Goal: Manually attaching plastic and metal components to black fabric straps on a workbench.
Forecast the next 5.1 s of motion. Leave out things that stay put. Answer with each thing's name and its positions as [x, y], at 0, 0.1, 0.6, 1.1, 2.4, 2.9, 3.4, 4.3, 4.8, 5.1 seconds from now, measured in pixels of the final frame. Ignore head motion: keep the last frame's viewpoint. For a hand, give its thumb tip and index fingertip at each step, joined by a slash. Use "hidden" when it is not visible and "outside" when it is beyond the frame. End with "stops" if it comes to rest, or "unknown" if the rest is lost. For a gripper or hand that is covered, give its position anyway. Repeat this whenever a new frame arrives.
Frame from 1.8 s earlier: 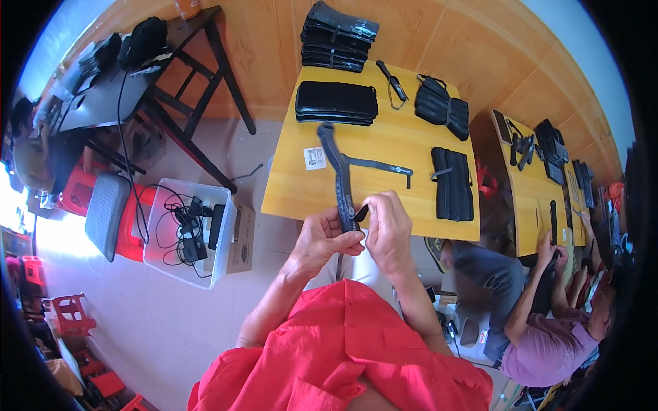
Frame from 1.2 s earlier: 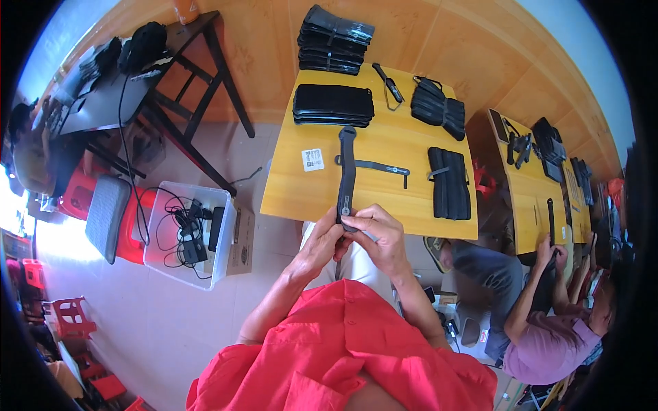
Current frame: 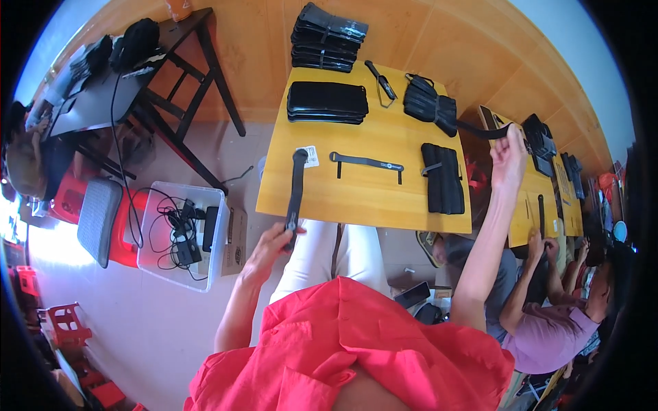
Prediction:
stack of black straps: [297, 192] [295, 183] [293, 175] stops
black strap with white logo: [481, 133] [476, 148] [419, 211] [383, 213] [367, 166] stops
left hand: [292, 230]/[302, 234] [293, 214]/[301, 219] [291, 203]/[279, 192] [366, 220]/[367, 220] [327, 163]/[326, 163] stops
right hand: [517, 127]/[510, 128] [509, 140]/[501, 140] [457, 204]/[450, 204] [414, 212]/[410, 202] [402, 174]/[403, 173] stops

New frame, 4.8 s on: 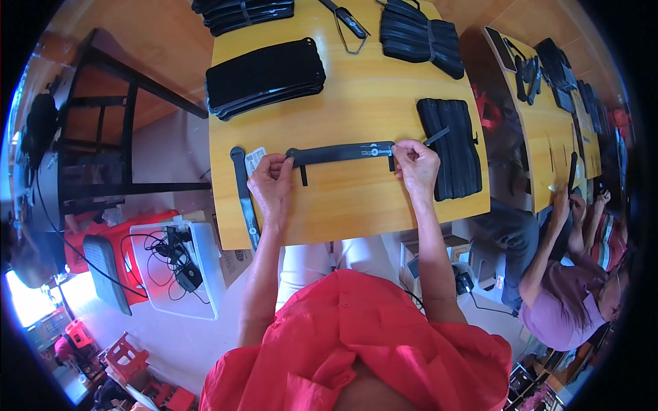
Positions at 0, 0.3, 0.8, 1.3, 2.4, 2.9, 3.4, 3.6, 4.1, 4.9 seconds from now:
stack of black straps: [244, 194] [244, 194] [244, 194] [244, 194] [244, 194] [244, 194] [244, 194] [244, 194] [249, 219] [265, 228]
left hand: [289, 158]/[286, 158] [289, 158]/[285, 158] [288, 157]/[284, 158] [287, 155]/[283, 157] [350, 178]/[335, 143] [335, 181]/[313, 145] [300, 218]/[274, 196] [240, 252]/[235, 243] [264, 245]/[279, 236] [301, 269]/[316, 265]

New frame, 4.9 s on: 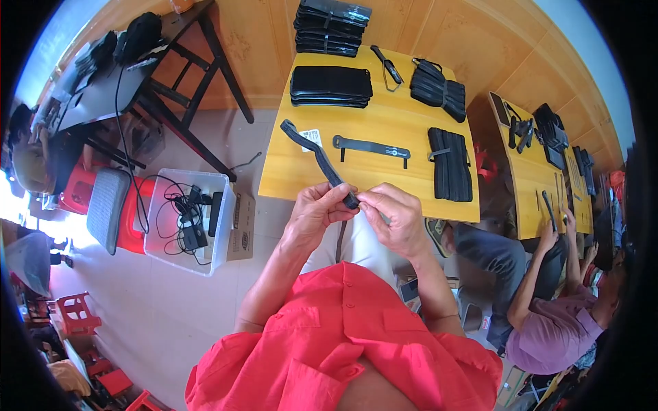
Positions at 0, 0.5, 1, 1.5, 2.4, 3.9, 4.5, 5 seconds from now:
stack of black straps: [321, 156] [316, 156] [323, 154] [329, 154] [340, 157] [300, 158] stops
black strap with white logo: hidden hidden hidden hidden [363, 188] [447, 137] [385, 222] [385, 206]
left hand: [342, 184]/[351, 189] [347, 184]/[351, 190] [354, 192]/[357, 195] [356, 189]/[359, 191] [359, 208]/[362, 203] [289, 186]/[283, 178] [390, 204]/[393, 211] [384, 209]/[382, 217]
right hand: [365, 205]/[365, 196] [368, 204]/[365, 195] [369, 196]/[369, 193] [371, 204]/[368, 195] [380, 180]/[379, 180] [499, 170]/[497, 163] [415, 215]/[412, 207] [408, 201]/[404, 196]

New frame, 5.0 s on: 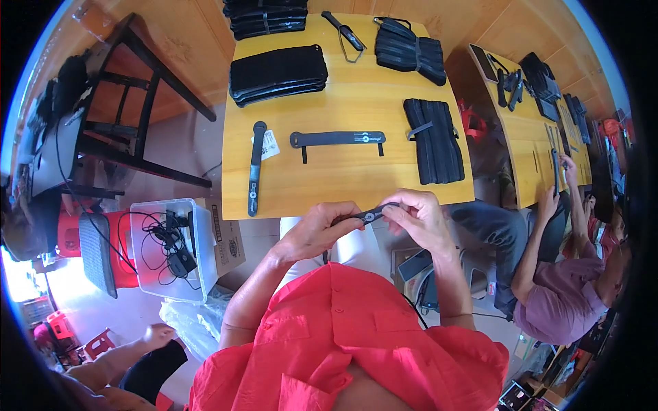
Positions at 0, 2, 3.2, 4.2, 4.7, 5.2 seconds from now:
black strap with white logo: [360, 218] [338, 146] stops
left hand: [359, 223]/[359, 229] [292, 148]/[290, 148] [292, 146]/[290, 148] [292, 146]/[289, 148] [292, 146]/[289, 148] [294, 147]/[290, 141]
right hand: [387, 208]/[382, 202] [385, 144]/[386, 145] [385, 144]/[386, 145] [386, 143]/[386, 144] [385, 143]/[385, 144] [391, 143]/[390, 140]

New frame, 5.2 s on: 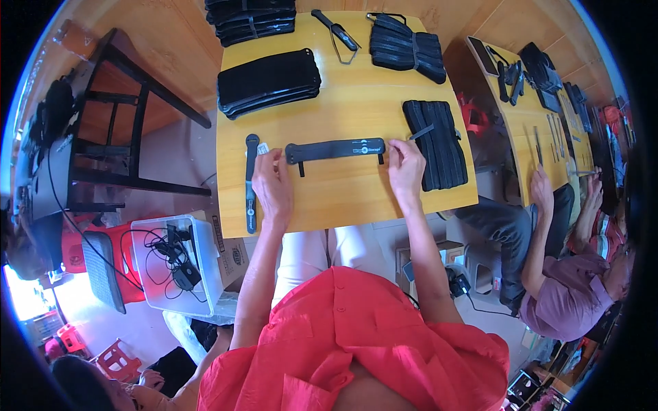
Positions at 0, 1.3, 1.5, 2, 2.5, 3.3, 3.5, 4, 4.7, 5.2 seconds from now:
stack of black straps: [250, 182] [259, 192] [281, 200] [283, 209] [275, 209] [275, 200] [311, 204] [304, 207] [293, 216] [326, 207]
left hand: [286, 160]/[282, 153] [267, 220]/[283, 202] [289, 221]/[310, 200] [315, 252]/[310, 209] [326, 255]/[302, 211] [329, 252]/[306, 209] [345, 261]/[332, 219] [335, 262]/[332, 225] [321, 260]/[319, 221] [324, 264]/[337, 253]
right hand: [388, 148]/[387, 144] [313, 245]/[308, 232] [325, 258]/[320, 248] [339, 264]/[337, 256] [347, 263]/[344, 259] [349, 247]/[348, 248] [357, 226]/[353, 230] [344, 272]/[345, 255] [334, 265]/[341, 264] [345, 254]/[349, 250]

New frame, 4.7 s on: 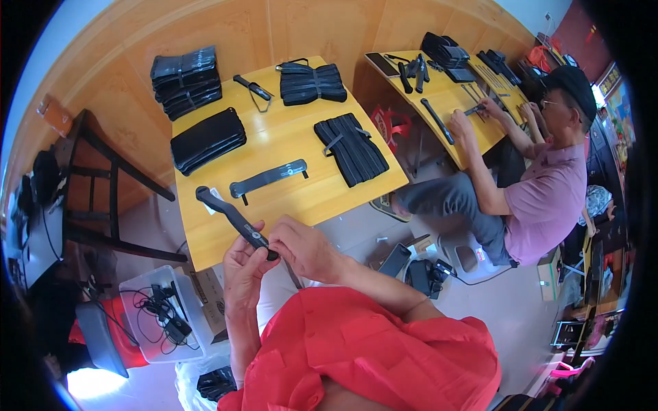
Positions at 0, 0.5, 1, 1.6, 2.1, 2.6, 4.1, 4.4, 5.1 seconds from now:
stack of black straps: [235, 218] [258, 207] [298, 239] [209, 231] [207, 229] [204, 224] stops
black strap with white logo: hidden hidden [359, 173] [372, 131] [330, 184] [311, 198] [274, 192] stops
left hand: [264, 248]/[259, 223] [271, 254]/[280, 245] [276, 278]/[286, 282] [208, 258]/[220, 257] [223, 244]/[210, 239] [222, 245]/[206, 238] [235, 208]/[236, 205] [235, 204]/[234, 202] [236, 202]/[234, 202]
right hand: [272, 247]/[276, 242] [278, 236]/[278, 229] [393, 139]/[386, 148] [423, 123]/[412, 122] [360, 172]/[353, 174] [338, 195]/[330, 187] [315, 175]/[315, 173] stops

